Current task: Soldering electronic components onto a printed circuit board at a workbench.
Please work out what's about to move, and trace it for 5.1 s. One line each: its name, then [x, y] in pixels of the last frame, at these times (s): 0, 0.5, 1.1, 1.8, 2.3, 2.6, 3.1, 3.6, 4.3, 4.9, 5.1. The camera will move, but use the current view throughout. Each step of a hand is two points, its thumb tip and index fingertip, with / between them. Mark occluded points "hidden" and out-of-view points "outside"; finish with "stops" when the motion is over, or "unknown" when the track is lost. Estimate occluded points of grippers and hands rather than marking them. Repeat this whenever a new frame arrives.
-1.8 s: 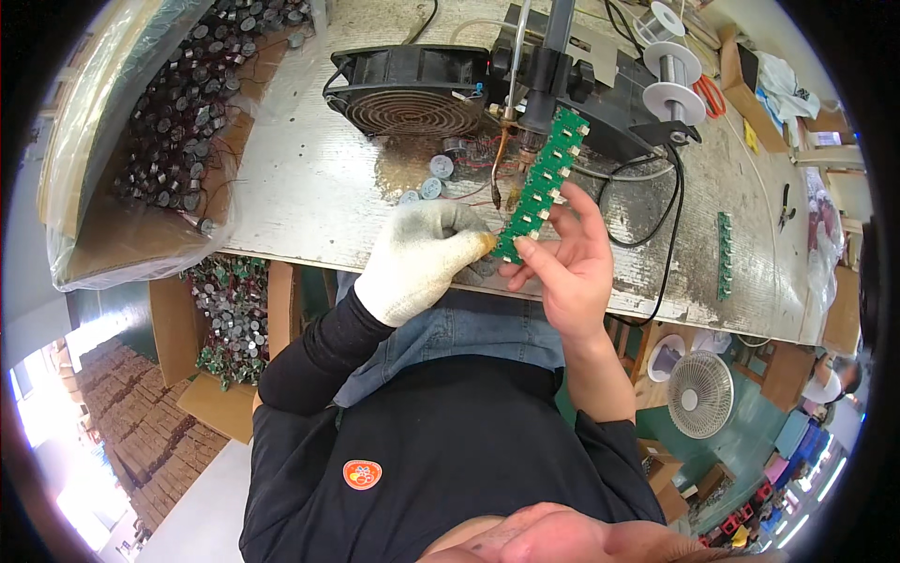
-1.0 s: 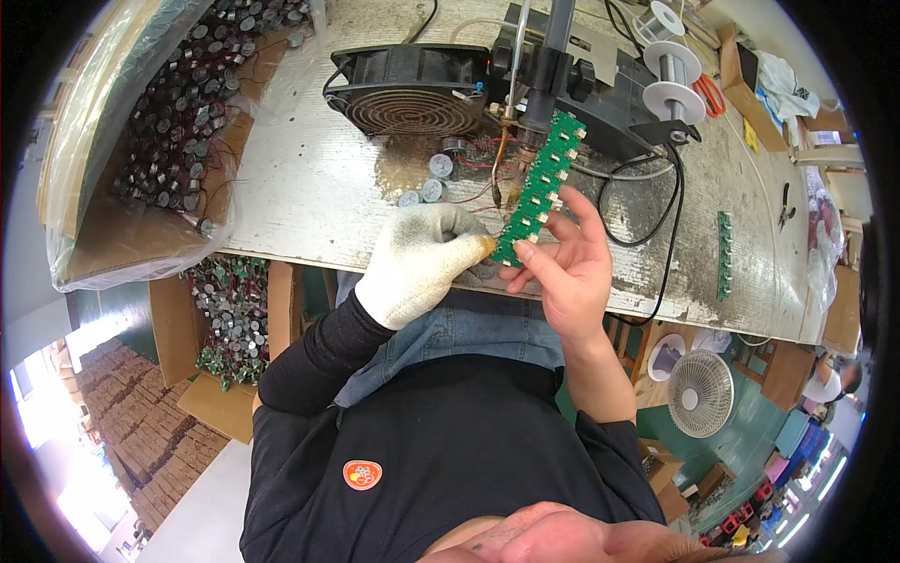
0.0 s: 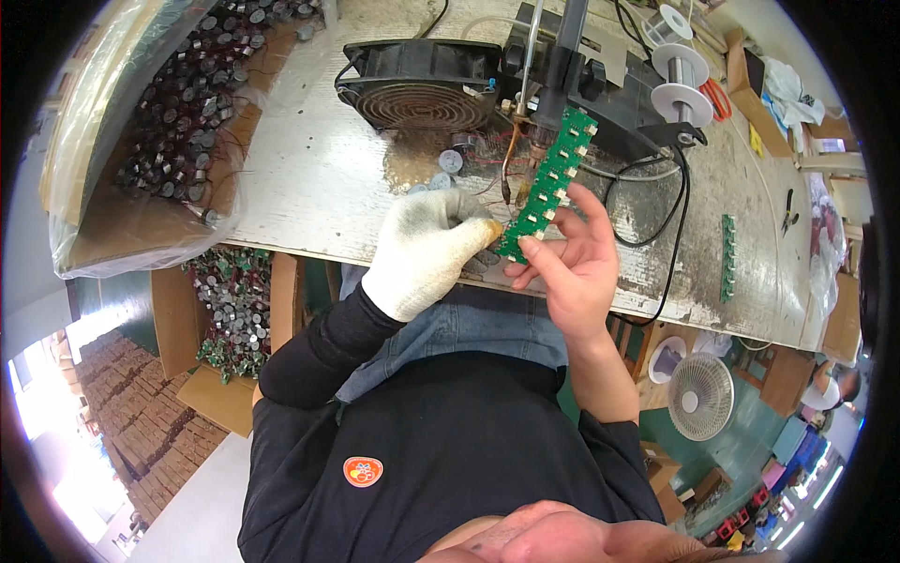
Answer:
green circuit board strip: [551, 186] [552, 183] [551, 177] [550, 175] [556, 176] [553, 173] [558, 177] [562, 172] stops
round silver component with wires: [418, 191] [420, 168] [425, 182] stops
round silver component with wires: hidden hidden hidden hidden [304, 178] [348, 190] [402, 203] hidden hidden hidden hidden
left hand: [492, 225]/[485, 231] [439, 249]/[437, 198] [281, 45]/[277, 38] [252, 135]/[247, 132] [354, 181]/[360, 164] [418, 204]/[420, 184] [483, 233]/[483, 233] [492, 229]/[490, 235] [494, 223]/[491, 231] [493, 216]/[492, 226] [496, 215]/[492, 220]

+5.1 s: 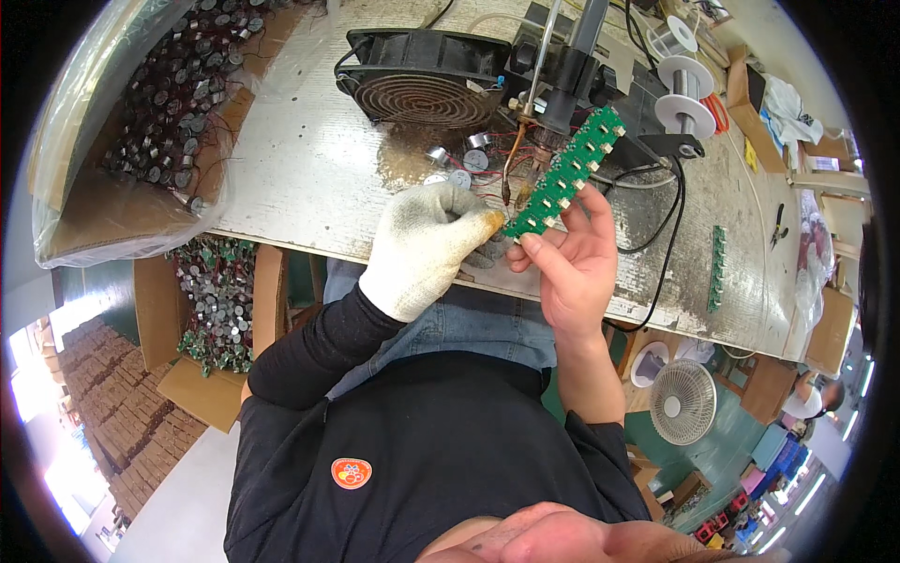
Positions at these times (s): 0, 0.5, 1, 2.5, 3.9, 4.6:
green circuit board strip: [565, 176] [563, 178] [559, 210] [616, 216] [633, 230] [639, 223]
small green circuit board pieces: hidden hidden hidden hidden [706, 250] [683, 227]
left hand: [493, 217]/[488, 221] [491, 222]/[485, 230] [482, 277]/[469, 264] [636, 257]/[651, 246] [652, 257]/[653, 231] [653, 244]/[655, 227]
right hand: [531, 239]/[568, 180] [527, 243]/[563, 184] [530, 280]/[560, 212] [664, 220]/[658, 213] [679, 237]/[677, 230] [671, 223]/[666, 202]

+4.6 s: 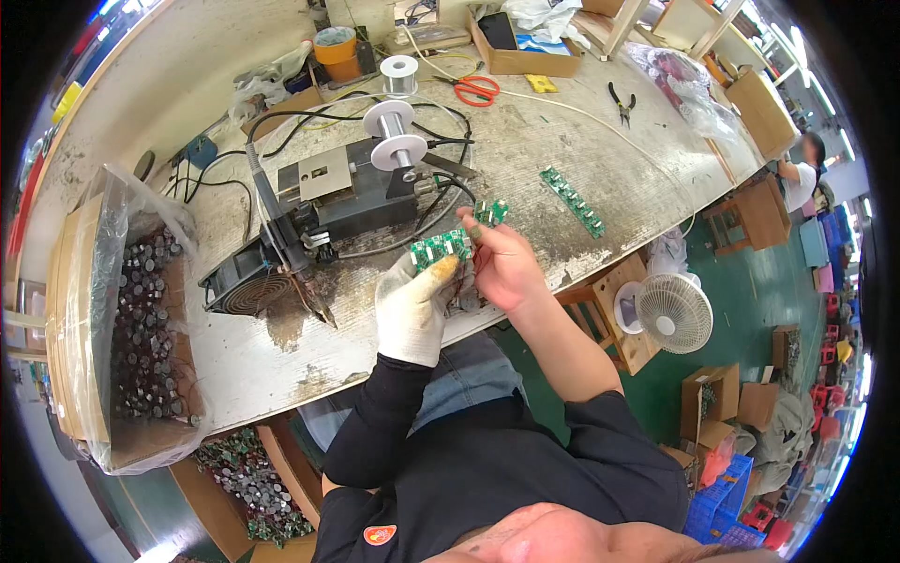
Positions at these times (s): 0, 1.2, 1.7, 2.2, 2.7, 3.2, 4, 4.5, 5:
green circuit board strip: [442, 249] [445, 254] [343, 367] [254, 542] hidden hidden hidden hidden hidden
green circuit board strip: [572, 201] [572, 201] [572, 201] [561, 146] [552, 168] [540, 194] [500, 255] [503, 253] [521, 233]
round silver component with wires: hidden hidden hidden hidden hidden hidden [221, 341] [241, 361] [264, 383]
left hand: [448, 258]/[449, 243] [434, 270]/[436, 238] [372, 373]/[376, 365] [249, 521]/[245, 515] [254, 445]/[243, 435] [180, 337]/[163, 355] [201, 385]/[183, 381] [232, 317]/[225, 322] [241, 356]/[253, 352]
right hand: [474, 221]/[464, 209] [434, 299]/[447, 228] [591, 210]/[607, 193] [576, 161]/[578, 138] [562, 184]/[579, 169] [551, 204]/[565, 191] [540, 239]/[530, 225] [515, 231]/[533, 185] [533, 219]/[537, 183]

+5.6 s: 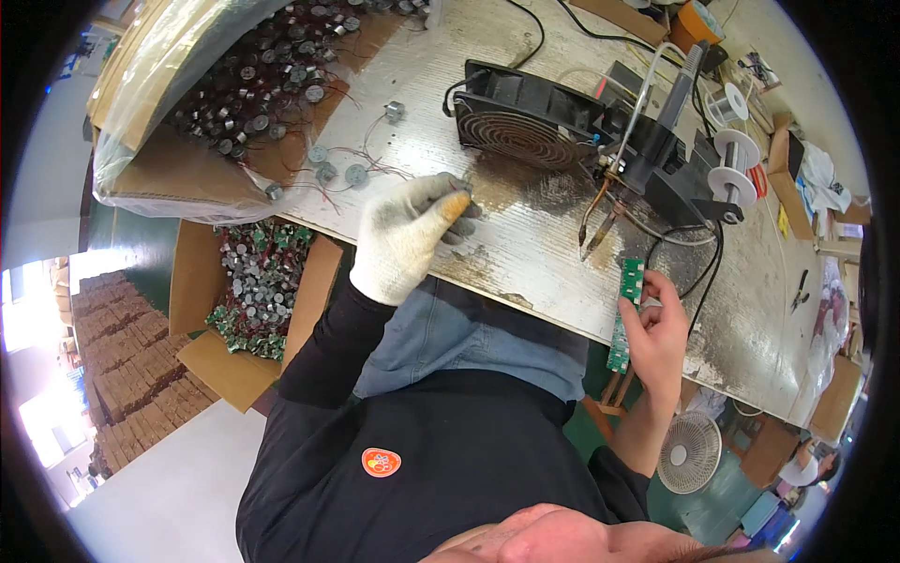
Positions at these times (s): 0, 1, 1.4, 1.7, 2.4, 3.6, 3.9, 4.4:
green circuit board strip: [626, 314] [564, 311] [566, 307] [563, 311] [561, 315] [601, 292] [588, 286] [588, 285]
round silver component with wires: [453, 235] [507, 226] [510, 223] [515, 224] [512, 221] [532, 195] stops
round silver component with wires: [356, 176] [356, 176] [356, 176] [356, 176] [356, 176] [356, 176] [367, 174] [385, 171]
left hand: [463, 195]/[471, 193] [557, 272]/[550, 280] [556, 269]/[554, 273] [559, 270]/[556, 280] [556, 260]/[551, 271] [472, 229]/[479, 193] [381, 172]/[384, 158] [365, 155]/[369, 144]
right hand: [629, 308]/[641, 280] [572, 310]/[590, 274] [574, 308]/[596, 268] [571, 310]/[594, 274] [568, 314]/[589, 279] [610, 284]/[623, 252] [592, 290]/[615, 247] [591, 290]/[613, 246]

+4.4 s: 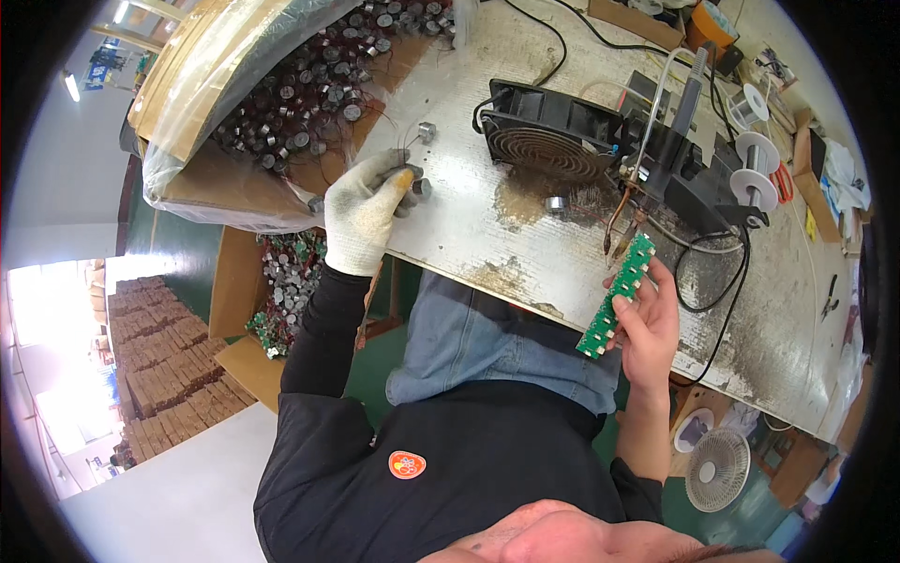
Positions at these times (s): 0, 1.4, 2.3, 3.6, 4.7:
green circuit board strip: [617, 296] [595, 302] [593, 308] [599, 306] [592, 310]
left hand: [401, 172]/[405, 162] [580, 263]/[582, 268] [584, 268]/[582, 272] [568, 279]/[562, 255] [583, 275]/[579, 271]
right hand: [619, 300]/[640, 257] [594, 319]/[622, 272] [593, 323]/[619, 275] [600, 320]/[627, 275] [592, 325]/[621, 279]

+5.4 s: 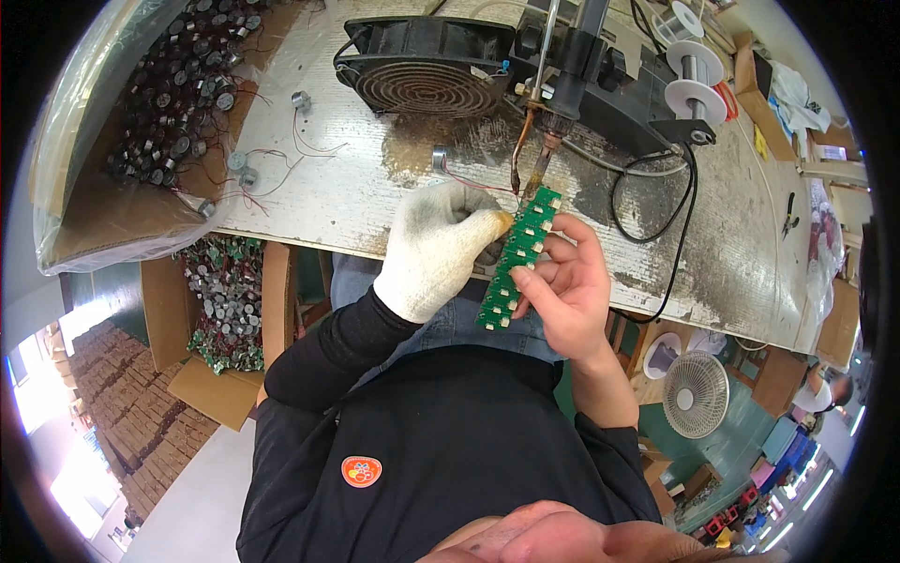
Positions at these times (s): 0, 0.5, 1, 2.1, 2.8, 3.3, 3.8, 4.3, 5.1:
green circuit board strip: [517, 259] [520, 260] [524, 250] [536, 234] [531, 234] [534, 229] [527, 237] stops
round silver component with wires: [300, 100] [300, 100] [300, 100] [358, 174] hidden hidden [417, 186] [414, 187] [409, 188]
left hand: [501, 216]/[500, 218] [505, 218]/[501, 222] [469, 210]/[467, 198] [420, 218]/[419, 203] [500, 219]/[501, 228] [500, 213]/[502, 220] [497, 222]/[496, 229] [501, 222]/[497, 231] [495, 228]/[487, 216]
right hand: [522, 275]/[546, 218] [523, 278]/[547, 219] [532, 264]/[556, 211] [530, 268]/[558, 197] [522, 271]/[553, 199] [524, 264]/[558, 190] [518, 272]/[549, 199] stops

